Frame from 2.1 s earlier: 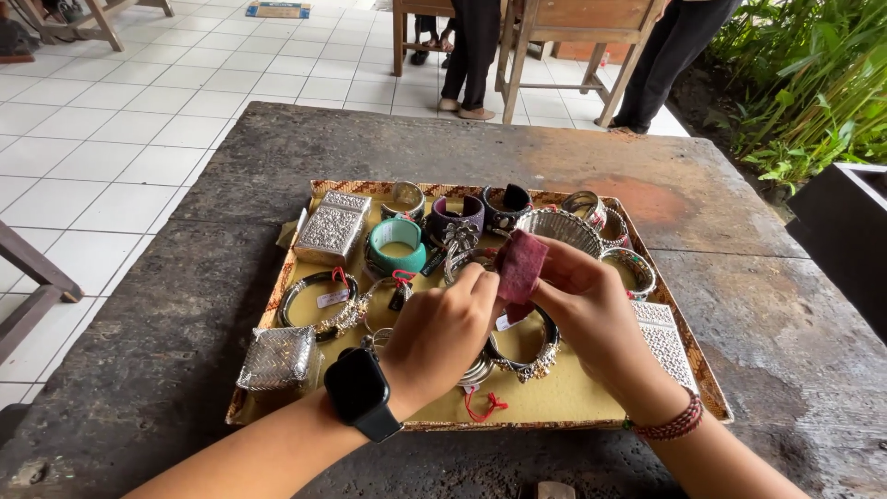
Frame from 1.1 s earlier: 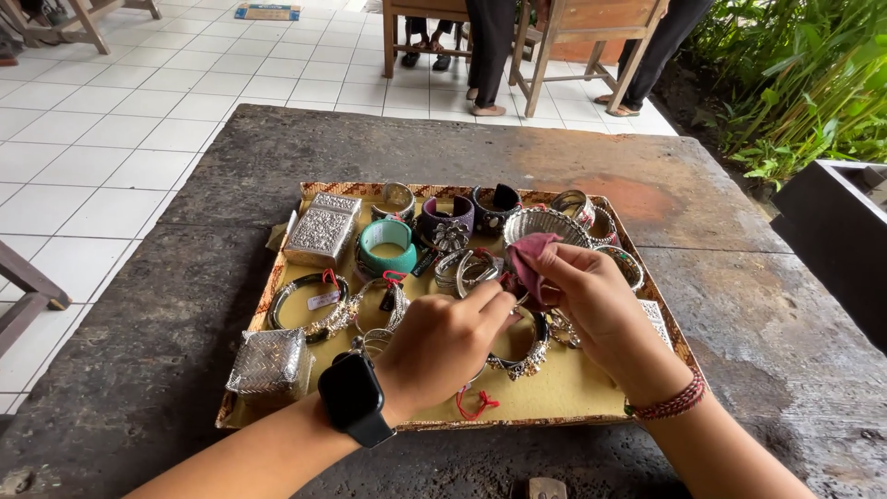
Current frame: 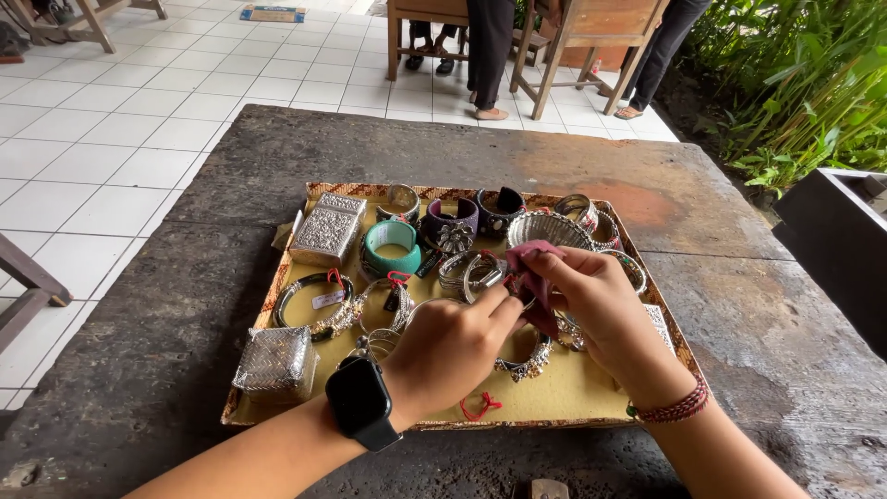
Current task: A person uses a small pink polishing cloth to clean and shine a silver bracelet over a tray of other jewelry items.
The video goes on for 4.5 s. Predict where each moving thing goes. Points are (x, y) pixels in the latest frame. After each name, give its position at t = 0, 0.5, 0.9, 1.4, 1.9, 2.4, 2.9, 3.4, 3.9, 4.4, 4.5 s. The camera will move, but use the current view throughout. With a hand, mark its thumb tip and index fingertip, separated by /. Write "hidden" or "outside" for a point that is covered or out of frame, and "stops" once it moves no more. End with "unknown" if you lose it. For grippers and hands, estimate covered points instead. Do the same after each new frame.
pink polishing cloth: (534, 277) (523, 265) (531, 266) (512, 260) (522, 267) (512, 259) (511, 268) (518, 268) (525, 269) (512, 267) (511, 262)
left hand: (504, 313)/(507, 316) (492, 302)/(490, 299) (507, 323)/(506, 316) (509, 291)/(483, 309) (524, 307)/(510, 318) (516, 306)/(500, 308) (518, 316)/(497, 319) (530, 312)/(524, 319) (526, 303)/(528, 304) (513, 313)/(499, 319) (508, 301)/(502, 306)
right hand: (532, 254)/(512, 267) (510, 273)/(505, 254) (529, 249)/(536, 283) (506, 268)/(505, 269) (519, 237)/(522, 287) (512, 266)/(522, 273) (506, 275)/(514, 289) (512, 270)/(509, 289) (520, 264)/(510, 280) (507, 273)/(514, 296) (510, 268)/(510, 286)

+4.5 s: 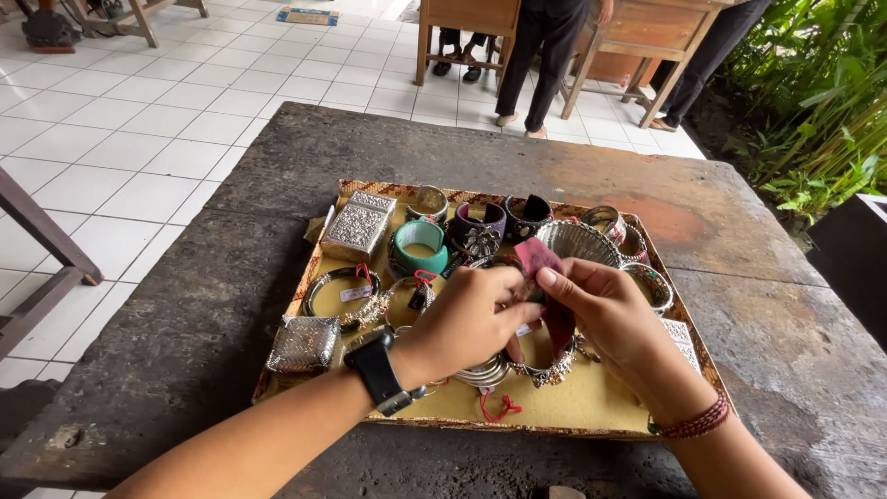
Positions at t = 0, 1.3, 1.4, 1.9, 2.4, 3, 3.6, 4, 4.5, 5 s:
pink polishing cloth: (542, 268) (542, 272) (544, 263) (545, 264) (552, 267) (548, 269) (549, 275) (565, 286) (587, 265) (599, 243)
wide silver bracelet: (524, 286) (519, 289) (519, 283) (524, 283) (531, 278) (526, 282) (528, 280) (545, 284) (556, 288) (544, 264)
left hand: (539, 305)/(531, 310) (535, 308)/(522, 313) (541, 308)/(531, 314) (554, 290)/(547, 286) (538, 289)/(536, 291) (531, 292)/(526, 292) (534, 286)/(534, 295) (546, 307)/(548, 310) (554, 320)/(557, 318) (552, 287)/(546, 286)
right hand: (540, 274)/(538, 292) (530, 283)/(535, 303) (538, 273)/(539, 293) (535, 270)/(533, 285) (543, 259)/(537, 276) (538, 268)/(529, 279) (544, 270)/(537, 277) (561, 257)/(551, 265) (566, 249)/(551, 256) (597, 235)/(595, 225)

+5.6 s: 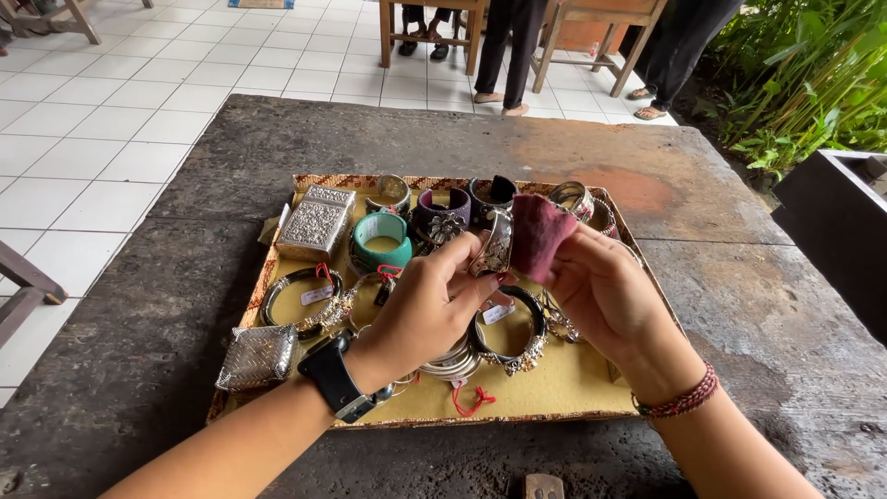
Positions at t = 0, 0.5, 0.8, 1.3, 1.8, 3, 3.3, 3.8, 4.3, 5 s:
pink polishing cloth: (538, 236) (520, 257) (517, 259) (526, 246) (507, 246) (520, 286) (516, 257) (513, 268) (509, 262) (514, 257)
wide silver bracelet: (493, 244) (487, 271) (492, 269) (484, 271) (480, 271) (487, 277) (476, 268) (482, 273) (478, 261) (472, 272)
left hand: (499, 278)/(496, 271) (520, 297)/(525, 287) (506, 294)/(504, 283) (492, 308)/(499, 313) (496, 304)/(488, 292) (490, 316)/(525, 308) (481, 308)/(497, 297) (486, 316)/(499, 305) (491, 300)/(479, 295) (472, 313)/(487, 300)
right hand: (558, 247)/(541, 229) (521, 257)/(511, 264) (510, 263)/(496, 265) (524, 248)/(513, 260) (487, 260)/(489, 266) (514, 250)/(516, 284) (493, 254)/(494, 268) (520, 250)/(514, 279) (479, 279)/(480, 272) (502, 255)/(503, 280)

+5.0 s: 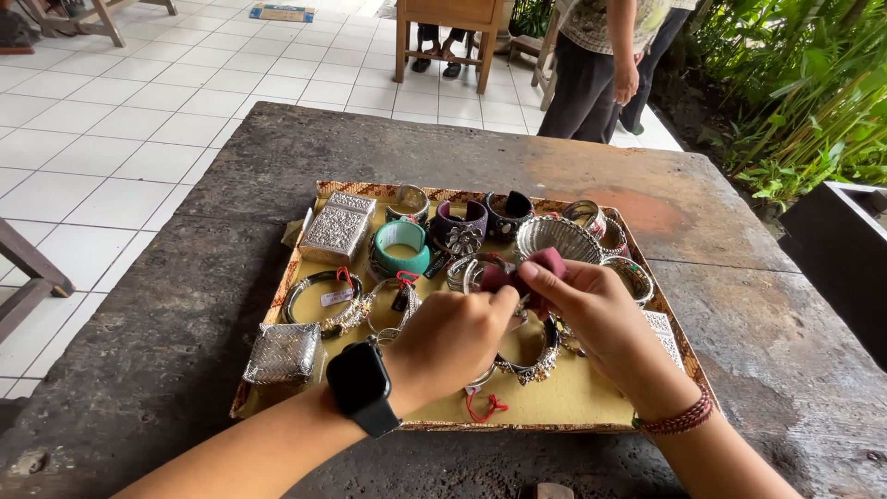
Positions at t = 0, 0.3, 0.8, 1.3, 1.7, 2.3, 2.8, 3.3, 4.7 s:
wide silver bracelet: (492, 280) (496, 282) (489, 277) (505, 283) (518, 260) (517, 260) (515, 264) (504, 257) (522, 269)
left hand: (491, 320)/(506, 308) (512, 321)/(502, 309) (500, 313)/(500, 305) (511, 323)/(511, 320) (510, 297)/(507, 292) (513, 295)/(512, 295) (515, 304)/(510, 298) (506, 281)/(495, 286) (524, 300)/(530, 298)
right hand: (523, 265)/(521, 290) (521, 268)/(519, 292) (518, 266)/(519, 286) (531, 256)/(528, 292) (512, 265)/(516, 278) (522, 264)/(523, 278) (523, 263)/(540, 288) (560, 265)/(548, 251) (539, 273)/(530, 278)

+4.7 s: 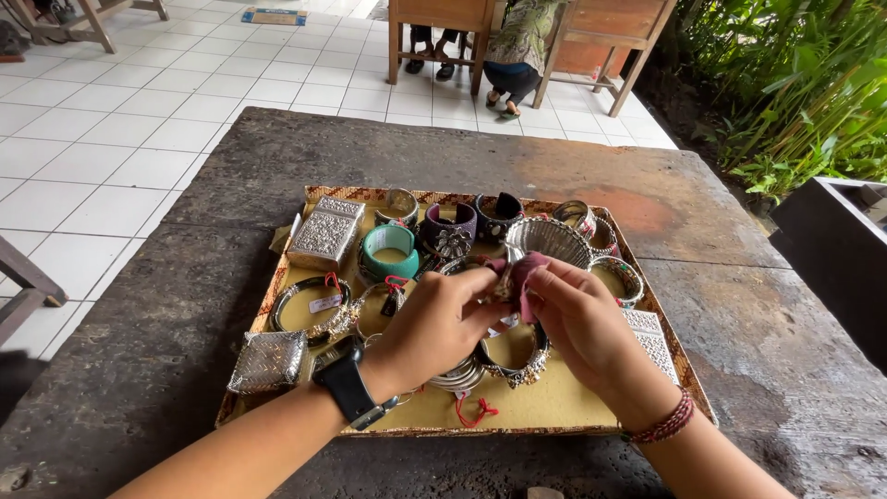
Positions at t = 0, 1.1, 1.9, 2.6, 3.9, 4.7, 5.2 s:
pink polishing cloth: (525, 280) (529, 277) (523, 276) (522, 278) (525, 266) (520, 266) (534, 263)
wide silver bracelet: (509, 272) (502, 274) (496, 273) (501, 277) (509, 295) (488, 275) (511, 284)
left hand: (511, 303)/(517, 301) (518, 300)/(517, 308) (521, 289)/(515, 305) (529, 296)/(523, 309) (527, 316)/(521, 322) (499, 306)/(496, 308) (510, 322)/(522, 314)
right hand: (527, 275)/(518, 280) (517, 274)/(507, 279) (514, 269)/(504, 274) (516, 265)/(503, 275) (534, 258)/(513, 262) (499, 282)/(495, 257) (537, 267)/(525, 261)

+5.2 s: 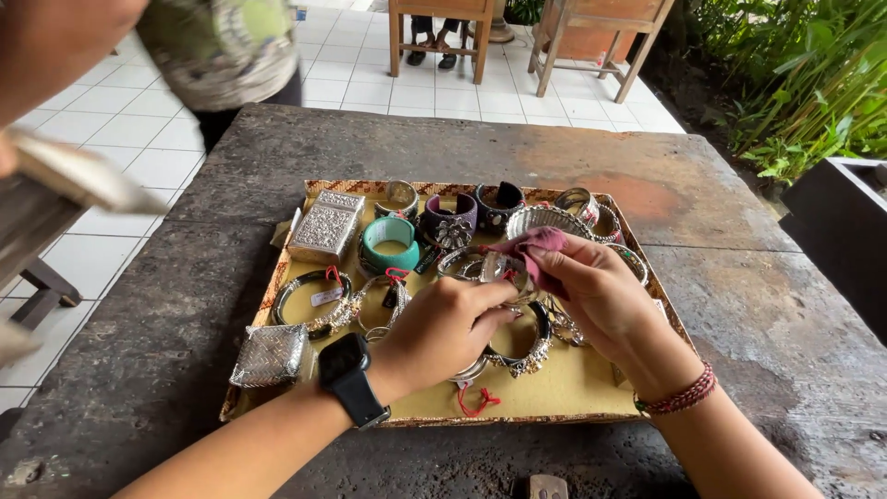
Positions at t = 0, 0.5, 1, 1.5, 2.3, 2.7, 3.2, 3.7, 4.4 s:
pink polishing cloth: (534, 252) (532, 260) (533, 239) (542, 249) (594, 208) (549, 269) (522, 276) (512, 282) (518, 287)
wide silver bracelet: (510, 274) (515, 282) (490, 250) (495, 245) (497, 248) (513, 262) (481, 276) (480, 262) (483, 275)
left hand: (510, 312)/(521, 305) (514, 323)/(527, 306) (500, 265)/(493, 272) (502, 268)/(504, 275) (497, 279)/(499, 272) (511, 294)/(512, 287) (499, 307)/(496, 315) (492, 303)/(491, 303) (501, 315)/(496, 323)
right hand: (536, 256)/(524, 251) (535, 255)/(526, 256) (542, 240)/(519, 214) (555, 258)/(531, 238) (609, 211)/(588, 187) (551, 264)/(530, 243) (526, 257)/(513, 258) (488, 284)/(488, 275) (501, 256)/(501, 277)

